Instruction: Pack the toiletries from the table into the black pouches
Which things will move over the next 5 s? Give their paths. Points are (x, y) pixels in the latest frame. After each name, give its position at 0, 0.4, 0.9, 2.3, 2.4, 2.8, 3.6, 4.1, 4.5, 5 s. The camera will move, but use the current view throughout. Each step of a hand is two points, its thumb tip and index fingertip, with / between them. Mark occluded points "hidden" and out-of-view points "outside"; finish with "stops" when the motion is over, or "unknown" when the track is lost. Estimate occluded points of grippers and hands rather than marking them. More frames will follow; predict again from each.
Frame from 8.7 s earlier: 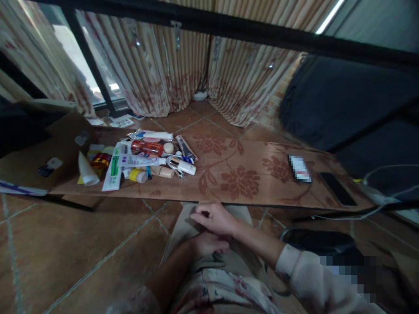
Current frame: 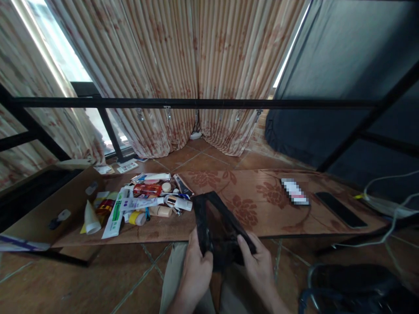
black mesh pouch: (219, 229) (219, 229) (208, 228) (212, 223) (213, 223) (216, 217) (210, 219) (211, 220) (214, 236) (216, 230)
right hand: (238, 239)/(234, 233) (244, 227)/(245, 221) (238, 221)/(231, 216) (230, 235)/(225, 233) (232, 233)/(228, 232) (230, 233)/(227, 233) (250, 219)/(247, 214) (246, 221)/(244, 210) (223, 235)/(222, 224) (232, 224)/(225, 223)

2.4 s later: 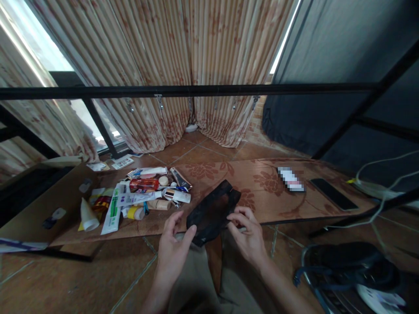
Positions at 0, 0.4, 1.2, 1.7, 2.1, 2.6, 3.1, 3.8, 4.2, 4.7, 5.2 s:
black mesh pouch: (212, 214) (214, 207) (207, 210) (208, 211) (212, 226) (215, 221) (219, 217) (236, 198) (216, 184) (206, 180) (207, 173)
left hand: (194, 225)/(183, 213) (207, 237)/(201, 217) (184, 227)/(181, 223) (186, 229)/(186, 228) (193, 227)/(201, 226) (212, 235)/(208, 214) (214, 227)/(203, 204) (216, 205)/(220, 187) (203, 183)/(205, 176) (198, 181)/(199, 173) (208, 187)/(207, 175)
right hand: (231, 222)/(227, 222) (229, 222)/(226, 223) (248, 208)/(245, 203) (245, 210)/(242, 199) (222, 225)/(221, 214) (231, 214)/(224, 213) (240, 204)/(235, 204) (261, 195)/(256, 195) (235, 183)/(234, 179) (219, 173)/(218, 171) (217, 166)/(219, 161)

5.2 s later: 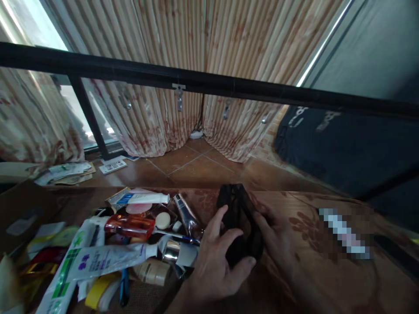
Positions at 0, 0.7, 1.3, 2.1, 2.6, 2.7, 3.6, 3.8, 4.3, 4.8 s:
left hand: (248, 260)/(244, 232) (229, 231)/(235, 226) (227, 228)/(231, 214) (208, 218)/(210, 208) (196, 214)/(199, 205) (190, 210)/(193, 201) (176, 204)/(175, 194) (178, 205)/(178, 195) (179, 203)/(180, 197) (189, 204)/(190, 199)
right hand: (255, 211)/(254, 200) (254, 226)/(250, 221) (255, 221)/(253, 214) (259, 213)/(256, 211) (257, 211)/(254, 211) (257, 211)/(254, 211) (257, 211)/(253, 211) (257, 212)/(253, 211) (257, 211)/(252, 211) (259, 210)/(254, 206)

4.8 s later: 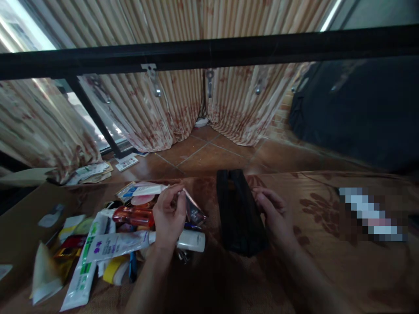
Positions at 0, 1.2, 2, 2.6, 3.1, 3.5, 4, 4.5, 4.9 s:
left hand: (183, 194)/(185, 188) (220, 211)/(222, 210) (222, 211)/(226, 206) (222, 211)/(226, 207) (225, 210)/(226, 203) (223, 211)/(227, 206) (221, 211)/(223, 214) (221, 212)/(223, 213) (218, 209)/(219, 206)
right hand: (259, 195)/(254, 192) (258, 194)/(256, 191) (259, 195)/(256, 196) (259, 195)/(256, 198) (259, 196)/(256, 197) (259, 195)/(257, 197) (260, 195)/(257, 195) (249, 238)/(248, 218) (244, 226)/(247, 226)

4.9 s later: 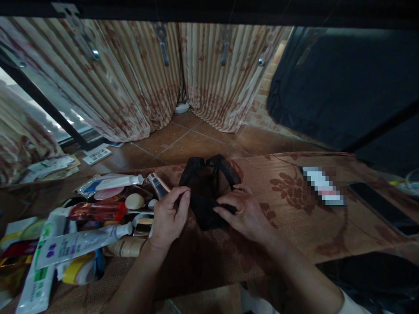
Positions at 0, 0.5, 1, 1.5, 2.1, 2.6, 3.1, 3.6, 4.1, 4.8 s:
black mesh pouch: (209, 192) (227, 179) (215, 184) (217, 184) (221, 196) (218, 207) (219, 210) (219, 212) (217, 210) (209, 198)
left hand: (188, 197)/(190, 193) (192, 194)/(192, 180) (202, 197)/(185, 177) (198, 199)/(192, 177) (207, 206)/(203, 190) (203, 202)/(200, 186) (209, 206)/(205, 189) (206, 200)/(200, 189) (206, 198)/(199, 188) (196, 189)/(191, 186)
right hand: (214, 210)/(217, 209) (238, 186)/(236, 189) (229, 198)/(221, 183) (234, 201)/(230, 197) (242, 176)/(238, 175) (235, 184)/(231, 179) (240, 177)/(237, 174) (240, 177)/(237, 182) (239, 175)/(236, 182) (227, 204)/(226, 207)

